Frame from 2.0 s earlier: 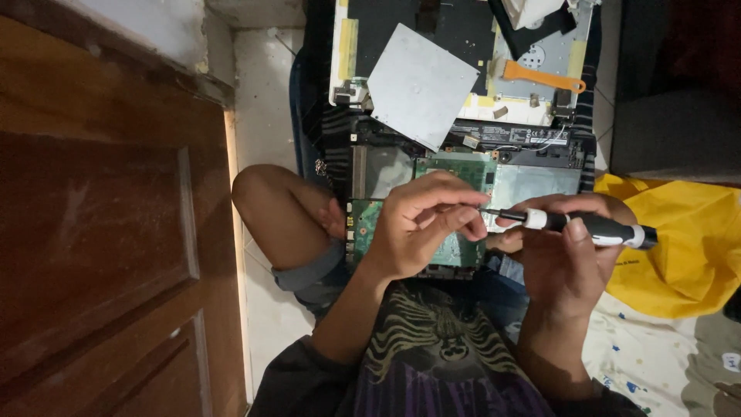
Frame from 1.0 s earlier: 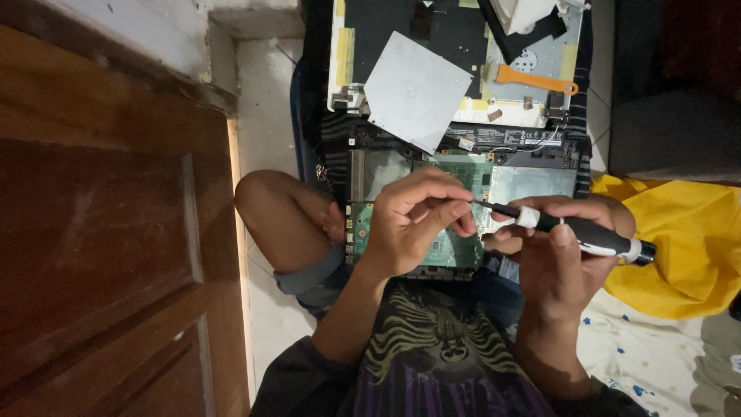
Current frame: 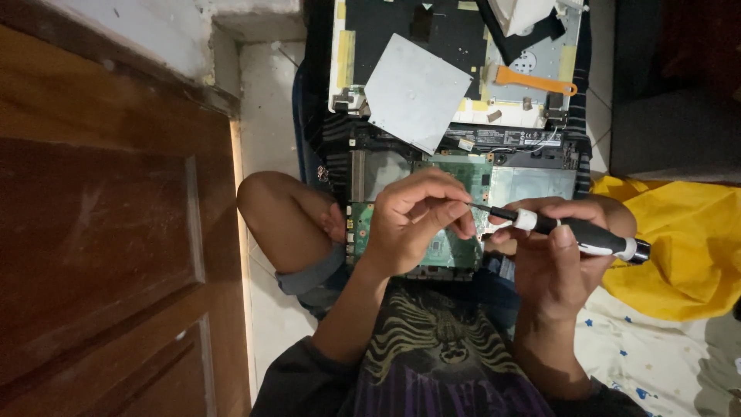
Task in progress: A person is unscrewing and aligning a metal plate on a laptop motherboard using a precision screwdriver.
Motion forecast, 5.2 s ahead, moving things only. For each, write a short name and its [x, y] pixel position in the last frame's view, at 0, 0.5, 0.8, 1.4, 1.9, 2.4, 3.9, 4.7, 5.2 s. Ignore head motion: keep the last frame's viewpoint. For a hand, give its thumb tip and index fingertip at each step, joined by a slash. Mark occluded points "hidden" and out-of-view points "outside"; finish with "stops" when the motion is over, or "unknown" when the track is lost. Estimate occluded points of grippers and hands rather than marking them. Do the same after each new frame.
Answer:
left hand: [462, 210]/[467, 202] [462, 211]/[467, 203] [462, 210]/[469, 203] [461, 197]/[473, 187] [456, 205]/[461, 189] [456, 197]/[467, 182] [469, 204]/[483, 185] stops
right hand: [558, 229]/[554, 211] [559, 232]/[554, 212] [553, 234]/[553, 213] [522, 215]/[511, 203] [540, 220]/[521, 205] [549, 219]/[531, 204] [553, 217]/[531, 199] stops

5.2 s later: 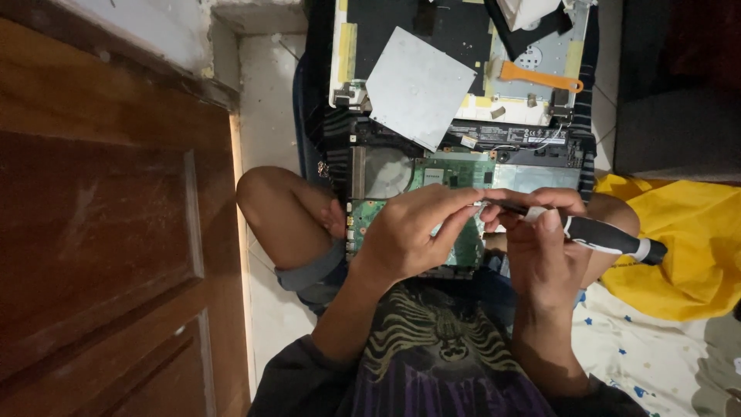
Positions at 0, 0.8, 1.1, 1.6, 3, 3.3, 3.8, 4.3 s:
black and white precision screwdriver: [586, 231] [584, 237] [624, 118] [490, 90] [497, 98] stops
flat silver metal plate (optical drive): [419, 88] [419, 88] [419, 88] [419, 88] [419, 88] [424, 97] [420, 79] [412, 62]
tiny metal bracket: [477, 204] [464, 197] [459, 194] hidden hidden hidden hidden hidden
left hand: [472, 203]/[486, 189] [469, 211]/[485, 206] [451, 201]/[453, 191] [440, 184]/[441, 173] [435, 175]/[439, 157] [403, 121]/[374, 118] [407, 107]/[378, 96] [406, 123]/[394, 101]
right hand: [556, 215]/[535, 198] [545, 218]/[528, 205] [570, 123]/[566, 128] [496, 103]/[517, 94] [464, 181]/[463, 187] [460, 155]/[463, 162] [462, 136]/[457, 145] [440, 178]/[446, 182]

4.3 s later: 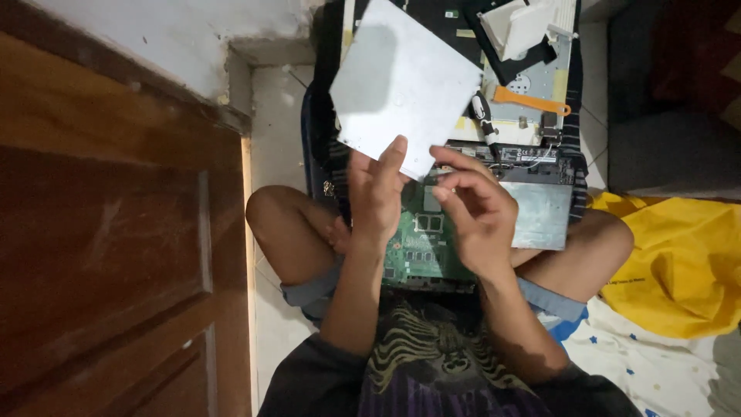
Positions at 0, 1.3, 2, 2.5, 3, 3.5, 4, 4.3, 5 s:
flat silver metal plate (optical drive): [404, 88] [455, 106] [450, 115] [440, 114] [443, 124] [434, 126] [413, 135] [412, 140] [409, 156]
left hand: [401, 141]/[391, 123] [429, 197]/[428, 176] [430, 207]/[429, 194] [425, 195]/[403, 229] [431, 207]/[434, 242] [433, 209]/[443, 226] [431, 208]/[441, 237] [430, 211]/[443, 231] [433, 217]/[437, 236]
right hand: [434, 190]/[439, 193] [468, 216]/[462, 216] [462, 225]/[457, 222] [452, 222]/[456, 216] [465, 227]/[483, 222] [473, 215]/[476, 213] [468, 205]/[468, 207] [463, 206]/[471, 209] [462, 203]/[475, 206]

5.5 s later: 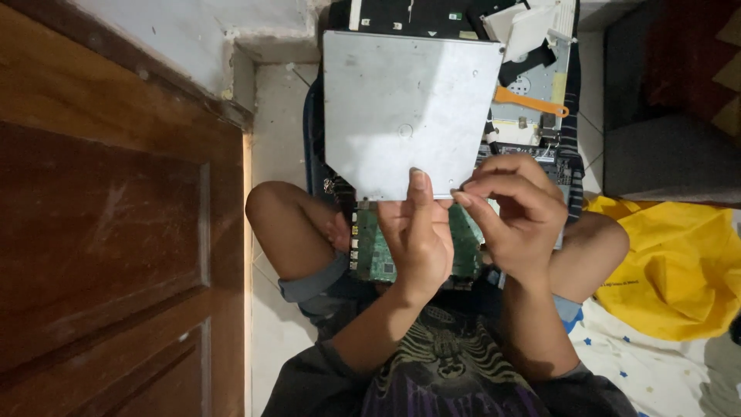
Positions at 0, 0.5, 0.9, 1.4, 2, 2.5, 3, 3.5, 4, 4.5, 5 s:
flat silver metal plate (optical drive): [408, 116] [404, 109] [415, 108] [415, 111] [410, 107] [416, 108] [420, 112] [401, 136] stops
tiny metal bracket: [457, 191] [460, 188] [465, 187] [457, 193] [455, 197] [459, 200] [463, 198] [467, 198] [466, 203] stops
left hand: [426, 187]/[427, 185] [414, 176]/[405, 149] [424, 173]/[412, 142] [423, 175]/[409, 148] [414, 171]/[400, 142] [417, 180]/[403, 153] [431, 188]/[411, 162] [430, 204]/[440, 196] [428, 205]/[430, 189] [428, 206]/[442, 213] [427, 208]/[431, 193]
right hand: [455, 192]/[468, 186] [459, 187]/[464, 179] [464, 187]/[473, 179] [459, 191]/[465, 186] [456, 196]/[462, 191] [464, 201]/[464, 198] [466, 198]/[474, 200] [465, 197]/[480, 198] [460, 200]/[473, 202] [466, 204]/[474, 209] [461, 207]/[476, 203]

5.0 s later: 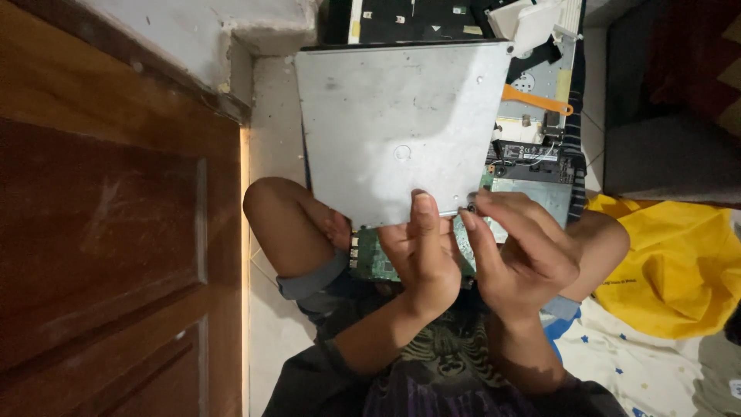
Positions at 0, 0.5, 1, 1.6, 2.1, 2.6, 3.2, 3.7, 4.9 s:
flat silver metal plate (optical drive): [402, 134] [401, 135] [400, 135] [413, 137] [397, 154] [408, 160] [406, 153] stops
tiny metal bracket: [469, 207] [473, 209] [468, 207] [479, 210] [485, 217] [488, 221] [491, 218] [494, 214] [490, 210]
left hand: [428, 207]/[433, 191] [430, 208]/[403, 174] [430, 202]/[404, 165] [470, 218]/[436, 175] [465, 221]/[487, 177] [469, 223]/[493, 199] [465, 210]/[494, 189] [462, 202]/[481, 165] [458, 197]/[487, 172]
right hand: [463, 206]/[478, 202] [468, 213]/[484, 212] [464, 209]/[480, 208] [475, 208]/[488, 214] [483, 222]/[498, 214] [486, 224]/[500, 215] [487, 227]/[496, 207] [479, 224]/[501, 203] [481, 221]/[494, 205]

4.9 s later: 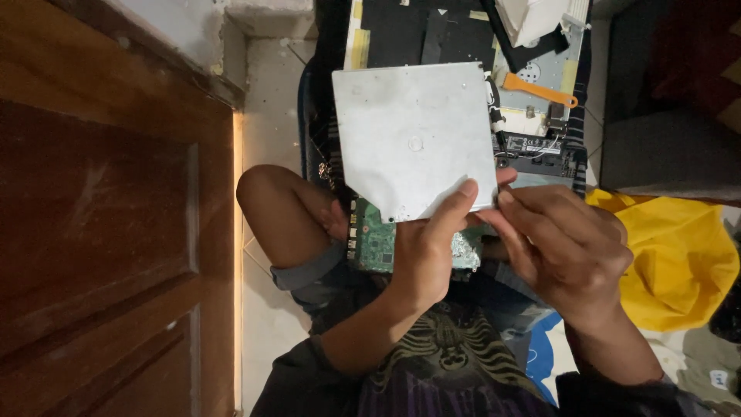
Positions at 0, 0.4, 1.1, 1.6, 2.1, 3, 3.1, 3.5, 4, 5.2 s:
flat silver metal plate (optical drive): [417, 140] [419, 137] [427, 133] [430, 133] [434, 135] [435, 136] [436, 136] [439, 135] [437, 135] [434, 140]
tiny metal bracket: [497, 204] [502, 202] [508, 205] [511, 206] [513, 209] [511, 207] [511, 207] [511, 211] [506, 214] [507, 218]
left hand: [467, 190]/[495, 164] [469, 188]/[497, 160] [474, 187]/[503, 153] [477, 188]/[508, 151] [479, 191]/[508, 151] [481, 197]/[495, 162] [481, 197]/[494, 162] [482, 197]/[500, 176] [479, 197]/[495, 187] [475, 200]/[485, 219]
right hand: [487, 215]/[502, 199] [489, 214]/[510, 194] [490, 217]/[512, 193] [491, 216]/[517, 195] [493, 226]/[520, 199] [543, 219]/[524, 203] [542, 225]/[522, 202] [536, 226]/[526, 209] [534, 225]/[515, 214] [531, 240]/[510, 215]

